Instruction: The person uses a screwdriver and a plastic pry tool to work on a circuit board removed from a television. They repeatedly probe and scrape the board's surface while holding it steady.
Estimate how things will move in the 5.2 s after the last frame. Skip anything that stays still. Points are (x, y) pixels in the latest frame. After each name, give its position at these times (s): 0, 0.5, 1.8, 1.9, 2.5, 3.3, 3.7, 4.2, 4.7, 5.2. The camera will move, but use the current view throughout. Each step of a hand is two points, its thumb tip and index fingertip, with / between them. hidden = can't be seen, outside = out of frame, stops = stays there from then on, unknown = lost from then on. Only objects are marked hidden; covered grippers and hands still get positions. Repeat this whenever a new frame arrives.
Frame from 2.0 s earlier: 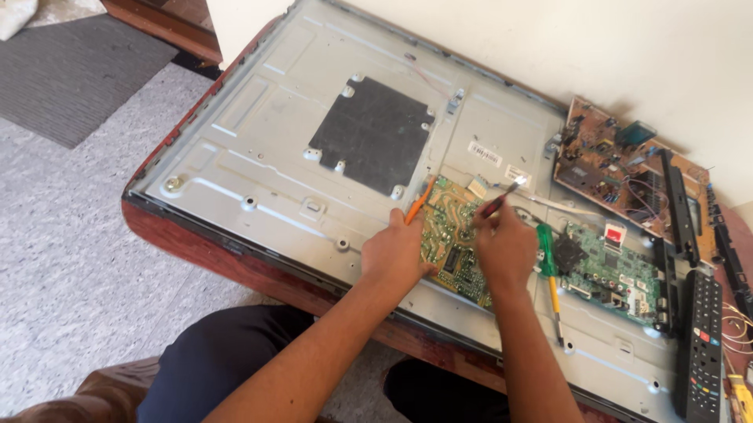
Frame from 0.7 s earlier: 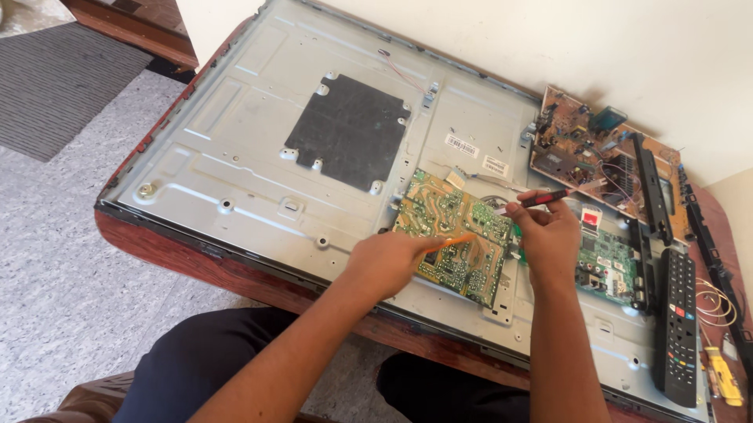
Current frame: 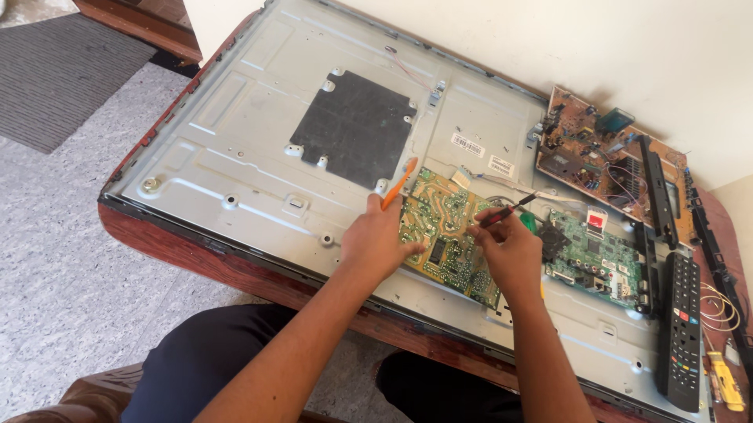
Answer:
orange plastic toothbrush: (397, 188) (398, 195) (400, 183) (401, 183) (400, 182) (400, 184) (399, 184) (419, 173) (422, 222) (413, 168)
red and black handled scraper tool: (499, 215) (483, 216) (494, 235) (499, 239) (484, 229) (472, 225) (473, 219) (539, 200) (565, 194) (538, 243)
left hand: (421, 253)/(392, 199) (416, 261)/(401, 199) (414, 258)/(403, 187) (417, 256)/(404, 186) (424, 260)/(402, 185) (421, 261)/(402, 187) (421, 261)/(401, 187) (418, 246)/(407, 170) (400, 225)/(423, 220) (410, 206)/(414, 183)
right hand: (474, 230)/(481, 220) (465, 232)/(471, 224) (472, 243)/(474, 239) (476, 247)/(479, 245) (466, 238)/(472, 232) (464, 238)/(468, 233) (467, 234)/(470, 226) (509, 214)/(520, 203) (530, 206)/(541, 197) (512, 249)/(514, 235)

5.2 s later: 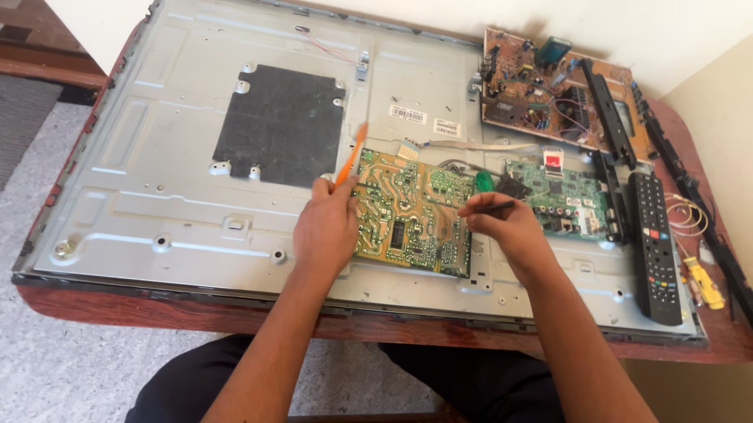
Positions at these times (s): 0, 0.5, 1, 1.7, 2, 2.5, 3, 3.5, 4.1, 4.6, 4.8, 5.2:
orange plastic toothbrush: (349, 161) (356, 162) (342, 164) (339, 167) (342, 166) (343, 167) (344, 167) (342, 166) (354, 141) (398, 235) (320, 183) (357, 209)
red and black handled scraper tool: (494, 208) (501, 194) (466, 214) (438, 212) (442, 211) (428, 212) (452, 205) (451, 199) (528, 161) (501, 157) (494, 160) (476, 161)
left hand: (356, 202)/(356, 177) (339, 218)/(360, 188) (386, 223)/(344, 177) (390, 241)/(342, 176) (389, 242)/(345, 180) (390, 243)/(346, 182) (392, 243)/(348, 182) (390, 242)/(347, 181) (340, 212)/(353, 157) (357, 254)/(395, 230) (296, 211)/(317, 181) (329, 238)/(366, 201)
right hand: (470, 220)/(470, 205) (478, 203)/(475, 192) (448, 231)/(447, 223) (427, 225)/(429, 220) (428, 225)/(431, 220) (424, 225)/(426, 219) (442, 218)/(441, 212) (438, 208)/(442, 201) (492, 172)/(501, 164) (466, 171)/(474, 163) (461, 174)/(468, 167) (447, 177)/(452, 170)

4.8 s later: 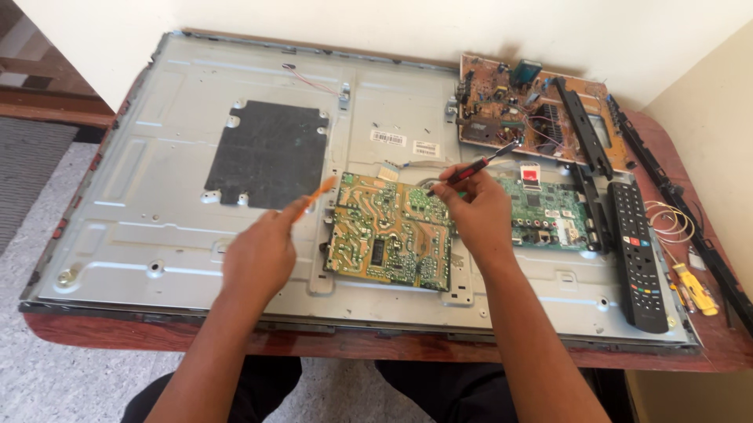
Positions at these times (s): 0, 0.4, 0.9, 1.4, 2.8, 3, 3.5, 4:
orange plastic toothbrush: (306, 202) (341, 225) (313, 190) (323, 198) (325, 202) (324, 199) (323, 199) hidden
red and black handled scraper tool: (468, 172) (453, 173) (430, 189) (408, 196) (377, 191) (374, 198) (378, 189) (379, 192)
left hand: (283, 230)/(304, 201) (316, 254)/(351, 217) (354, 247)/(316, 198) (363, 268)/(326, 205) (358, 282)/(327, 212) stops
right hand: (437, 187)/(444, 180) (427, 190)/(431, 183) (403, 199)/(405, 195) (392, 212)/(400, 201) (372, 207)/(381, 190) (367, 215)/(373, 198) (371, 210)/(380, 194) (372, 208)/(380, 189)

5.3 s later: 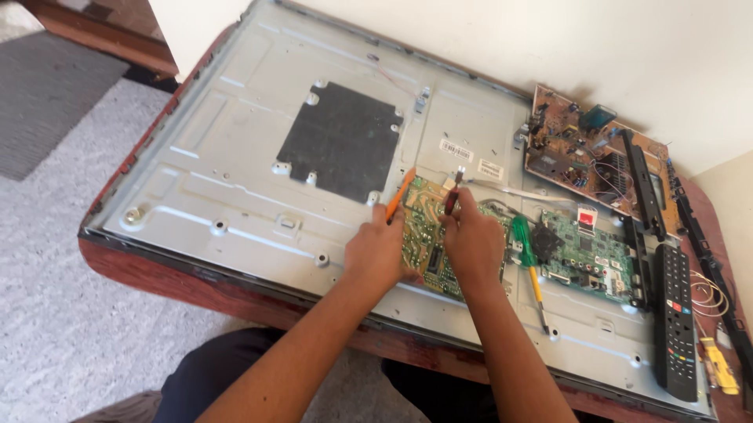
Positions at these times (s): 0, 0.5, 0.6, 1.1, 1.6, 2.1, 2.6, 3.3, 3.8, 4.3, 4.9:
orange plastic toothbrush: (398, 197) (397, 197) (399, 187) (385, 191) (422, 223) (400, 217) (415, 204) (414, 212) (393, 186) (396, 197) (400, 198)
red and black handled scraper tool: (452, 197) (480, 201) (509, 196) (537, 202) (535, 203) (523, 201) (517, 204) (518, 202) (483, 201) (458, 199) (456, 197)
left hand: (418, 283)/(397, 207) (418, 273)/(398, 203) (416, 246)/(402, 191) (373, 209)/(392, 192) (399, 231)/(426, 215) (390, 224)/(423, 210) (386, 222)/(418, 205) (394, 224)/(424, 207) (381, 218)/(393, 198) (419, 272)/(398, 204) (417, 271)/(400, 206)
right hand: (444, 216)/(454, 201) (453, 209)/(472, 198) (478, 210)/(501, 200) (504, 208)/(524, 201) (501, 210)/(521, 202) (489, 212)/(510, 204) (485, 214)/(504, 205) (487, 209)/(502, 201) (460, 214)/(471, 204) (450, 213)/(456, 204) (448, 215)/(455, 204)

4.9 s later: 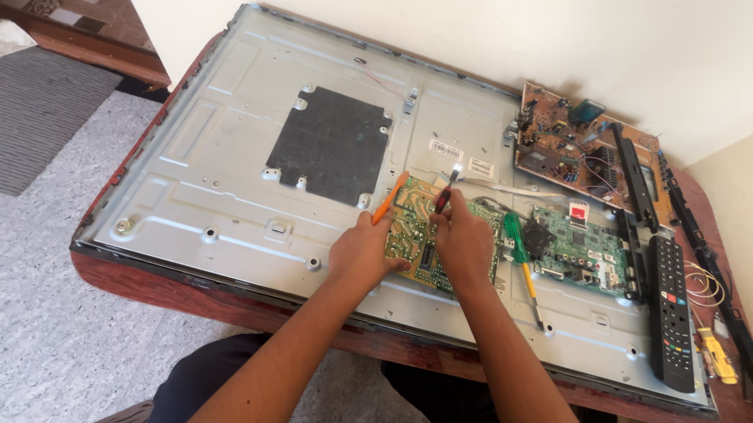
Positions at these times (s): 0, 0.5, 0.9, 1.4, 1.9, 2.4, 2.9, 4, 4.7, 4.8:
red and black handled scraper tool: (444, 197) (445, 199) (449, 202) (435, 203) (424, 206) (428, 206) (435, 210) (430, 210) (437, 208) (437, 207)
right hand: (437, 216)/(444, 205) (437, 215)/(444, 203) (440, 216)/(445, 202) (424, 219)/(432, 208) (418, 215)/(423, 205) (419, 219)/(427, 205) (425, 224)/(428, 214) (426, 222)/(432, 217) (426, 221)/(436, 213) (425, 220)/(434, 211)

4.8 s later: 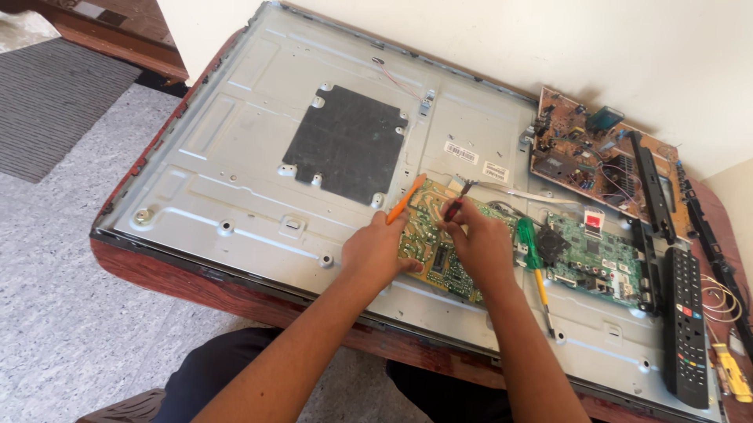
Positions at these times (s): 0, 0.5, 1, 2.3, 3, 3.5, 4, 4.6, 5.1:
orange plastic toothbrush: (404, 201) (404, 200) (404, 202) (420, 229) (417, 248) (395, 191) (406, 200) stops
red and black handled scraper tool: (454, 208) (453, 217) (458, 208) (571, 206) (573, 204) (548, 215) (504, 226) (548, 214) (545, 226)
left hand: (421, 275)/(404, 212) (420, 274)/(404, 211) (420, 273)/(404, 211) (415, 237)/(437, 217) (421, 255)/(422, 252) (377, 218)/(399, 209) (424, 266)/(405, 207) (422, 274)/(403, 213) (421, 274)/(403, 213)
right hand: (441, 221)/(450, 212) (445, 229)/(447, 217) (450, 222)/(455, 209) (535, 210)/(551, 204) (541, 208)/(554, 201) (517, 221)/(535, 215) (481, 228)/(481, 221) (505, 224)/(509, 217) (523, 232)/(520, 220)

